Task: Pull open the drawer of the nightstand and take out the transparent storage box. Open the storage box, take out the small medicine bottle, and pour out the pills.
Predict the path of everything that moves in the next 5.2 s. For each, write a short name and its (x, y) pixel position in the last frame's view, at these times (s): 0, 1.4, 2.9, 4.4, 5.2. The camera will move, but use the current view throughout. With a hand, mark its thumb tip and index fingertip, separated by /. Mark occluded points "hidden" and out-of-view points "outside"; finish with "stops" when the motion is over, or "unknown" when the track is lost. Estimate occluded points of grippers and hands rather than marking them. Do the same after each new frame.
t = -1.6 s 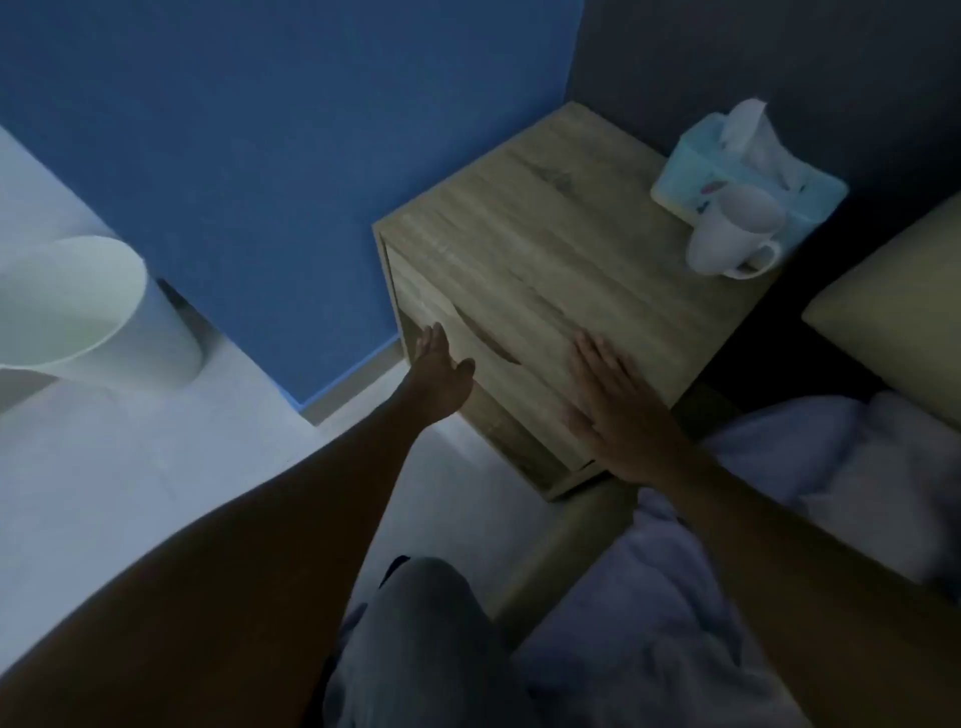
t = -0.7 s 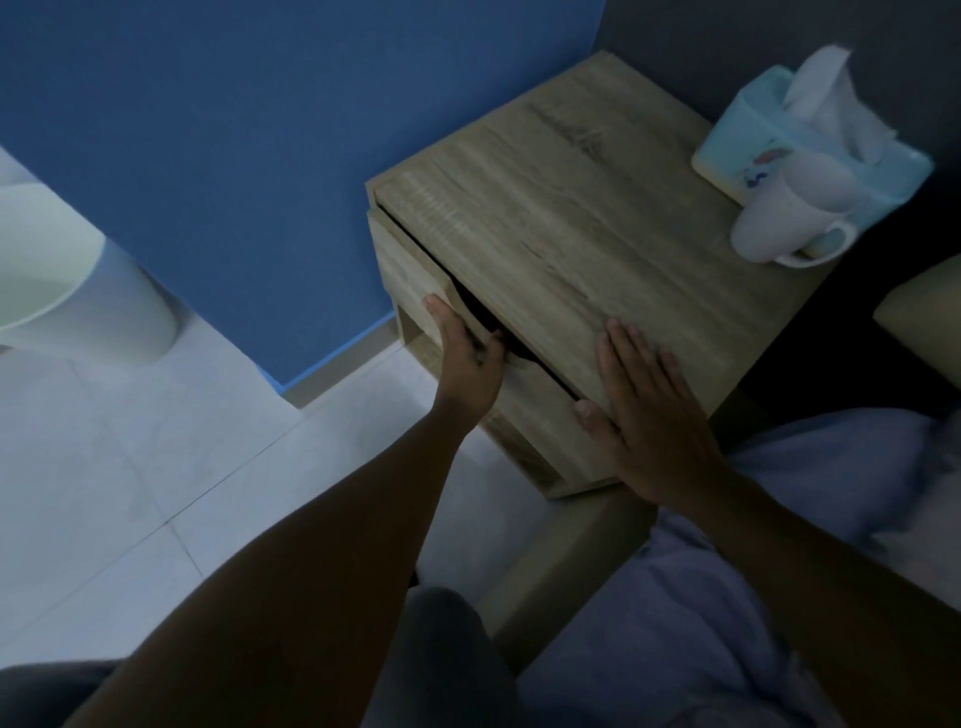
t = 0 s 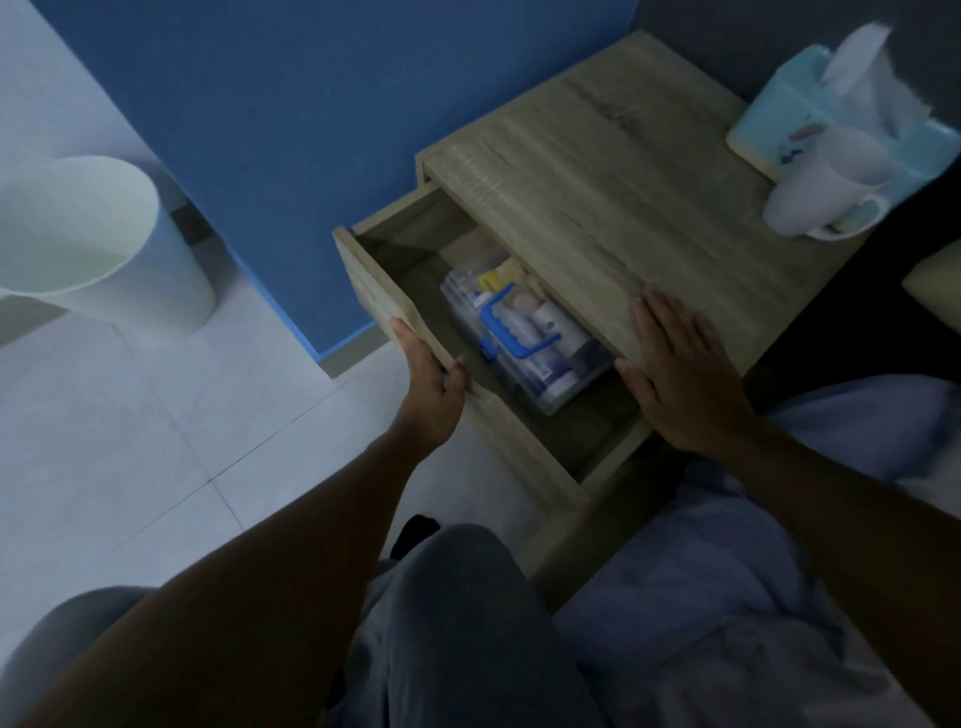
transparent storage box with blue handle: (522, 330) (487, 357) (528, 138) (519, 118) (527, 140)
left hand: (466, 358)/(400, 313) (437, 314)/(419, 295) (448, 33)/(441, 47) (451, 148)/(448, 131) (476, 150)/(472, 93)
right hand: (623, 361)/(641, 305) (517, 388)/(567, 358) (597, 126)/(632, 123) (526, 190)/(605, 87) (654, 131)/(729, 50)

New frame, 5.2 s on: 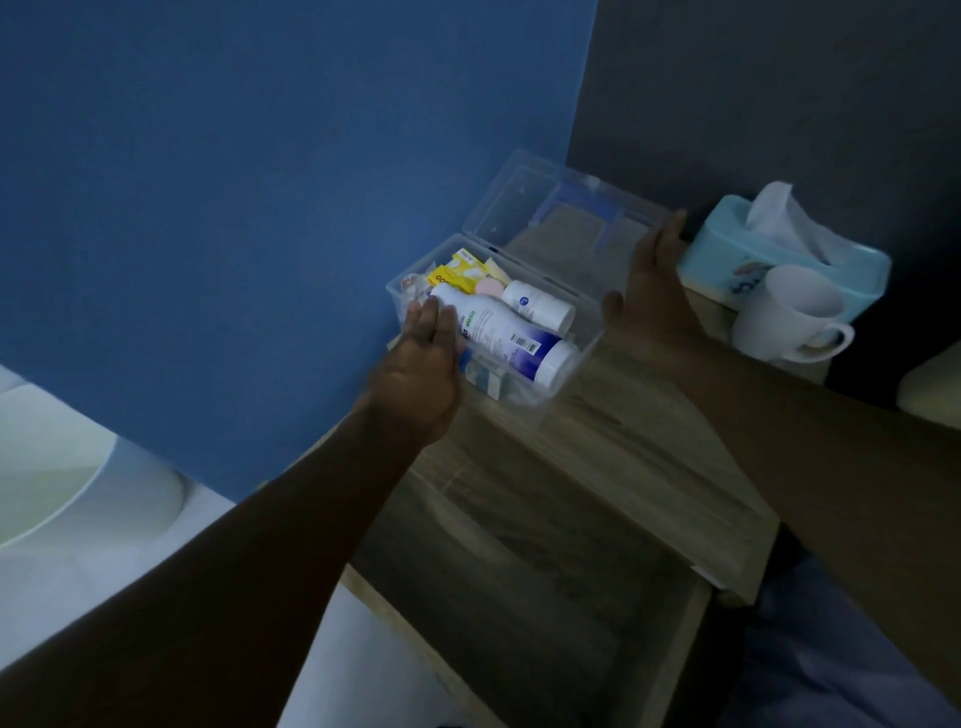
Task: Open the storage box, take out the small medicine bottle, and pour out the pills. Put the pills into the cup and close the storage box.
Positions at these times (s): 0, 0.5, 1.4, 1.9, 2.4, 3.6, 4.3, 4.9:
small clear pill container: (490, 293) (490, 293) (491, 269) (622, 331) (729, 404) (672, 429) (646, 408) (655, 414)
small round pink cap: (490, 287) (490, 287) (491, 263) (635, 323) (764, 402) (762, 403) (706, 452) (714, 447)
left hand: (450, 350)/(437, 296) (442, 351)/(439, 305) (451, 349)/(441, 298) (605, 319)/(644, 325) (705, 378)/(762, 393) (683, 438)/(666, 401) (657, 406)/(646, 372) (632, 442)/(618, 396)
right hand: (615, 298)/(665, 227) (517, 265)/(498, 249) (498, 274)/(497, 262) (638, 327)/(621, 302) (776, 426)/(732, 367) (750, 432)/(760, 400) (697, 469)/(737, 404) (713, 453)/(753, 398)

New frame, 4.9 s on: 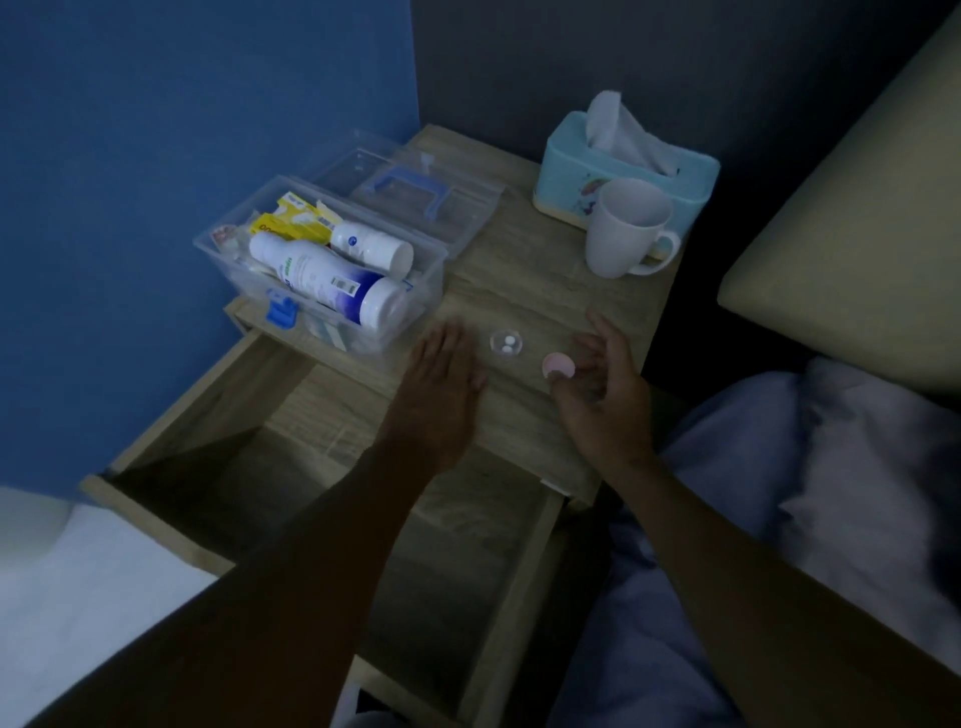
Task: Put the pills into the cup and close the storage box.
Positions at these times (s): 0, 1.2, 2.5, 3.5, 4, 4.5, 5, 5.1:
transparent storage box with blue handle: (323, 266) (323, 266) (323, 266) (329, 266) (299, 261) (308, 262) (316, 259) (318, 260)
white mug: (628, 228) (604, 225) (553, 279) (566, 280) stops
left hand: (480, 373)/(470, 331) (476, 393)/(455, 341) (461, 379)/(457, 330) (289, 327)/(252, 254) (290, 373)/(244, 294) (281, 335)/(232, 241) (317, 347)/(252, 279) (319, 329)/(277, 300)
right hand: (549, 372)/(585, 314) (576, 260)/(619, 163) (517, 287)/(548, 185) (491, 110)/(491, 151) (346, 275)/(351, 236) (351, 315)/(347, 268) (352, 326)/(352, 272) (354, 326)/(352, 273)

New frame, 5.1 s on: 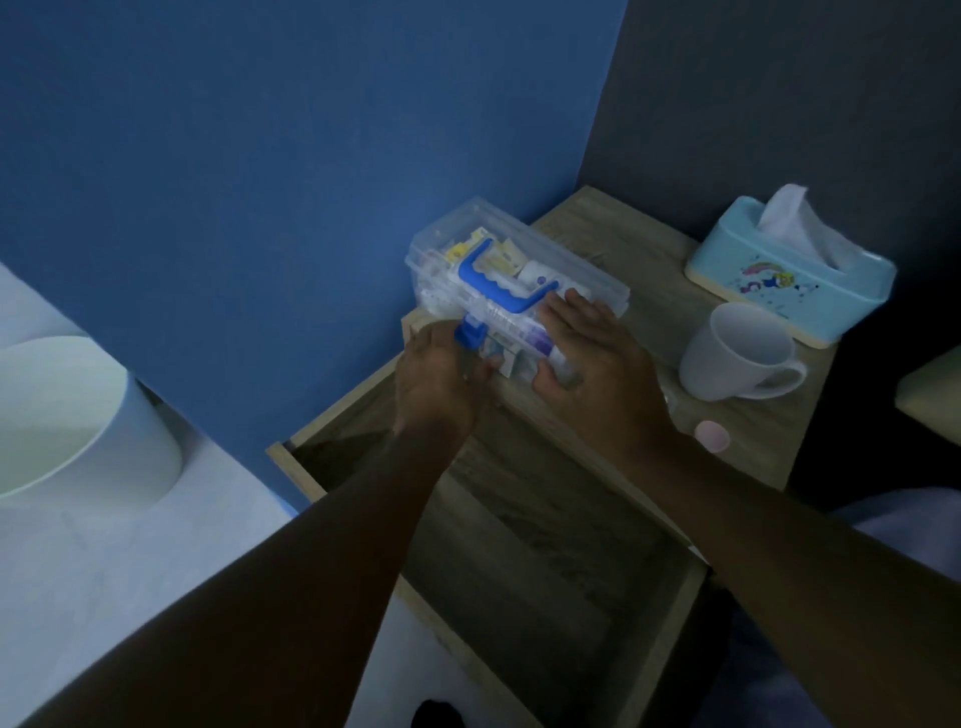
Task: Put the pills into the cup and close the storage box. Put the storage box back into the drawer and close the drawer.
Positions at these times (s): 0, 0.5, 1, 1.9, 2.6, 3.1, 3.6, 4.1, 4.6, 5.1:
wooden nightstand drawer: (499, 534) (499, 534) (499, 534) (499, 534) (499, 534) (499, 534) (499, 534) (499, 534) (474, 524) (509, 487)
transparent storage box with blue handle: (514, 293) (515, 291) (518, 290) (522, 305) (497, 521) (501, 512) (497, 515) (487, 532) stops
left hand: (498, 353)/(462, 320) (484, 318)/(468, 308) (489, 366)/(477, 321) (452, 249)/(426, 255) (441, 443)/(390, 424) (449, 466)/(423, 440) (445, 474)/(417, 427) (413, 560)/(302, 481) (432, 559)/(365, 502) (492, 488)/(425, 450)
right hand: (546, 359)/(553, 311) (546, 357)/(553, 311) (544, 359)/(550, 311) (585, 303)/(627, 298) (572, 559)/(606, 537) (556, 548)/(587, 532) (547, 556)/(588, 527) (627, 533)/(631, 473) (648, 522)/(640, 470) (648, 511)/(639, 468)

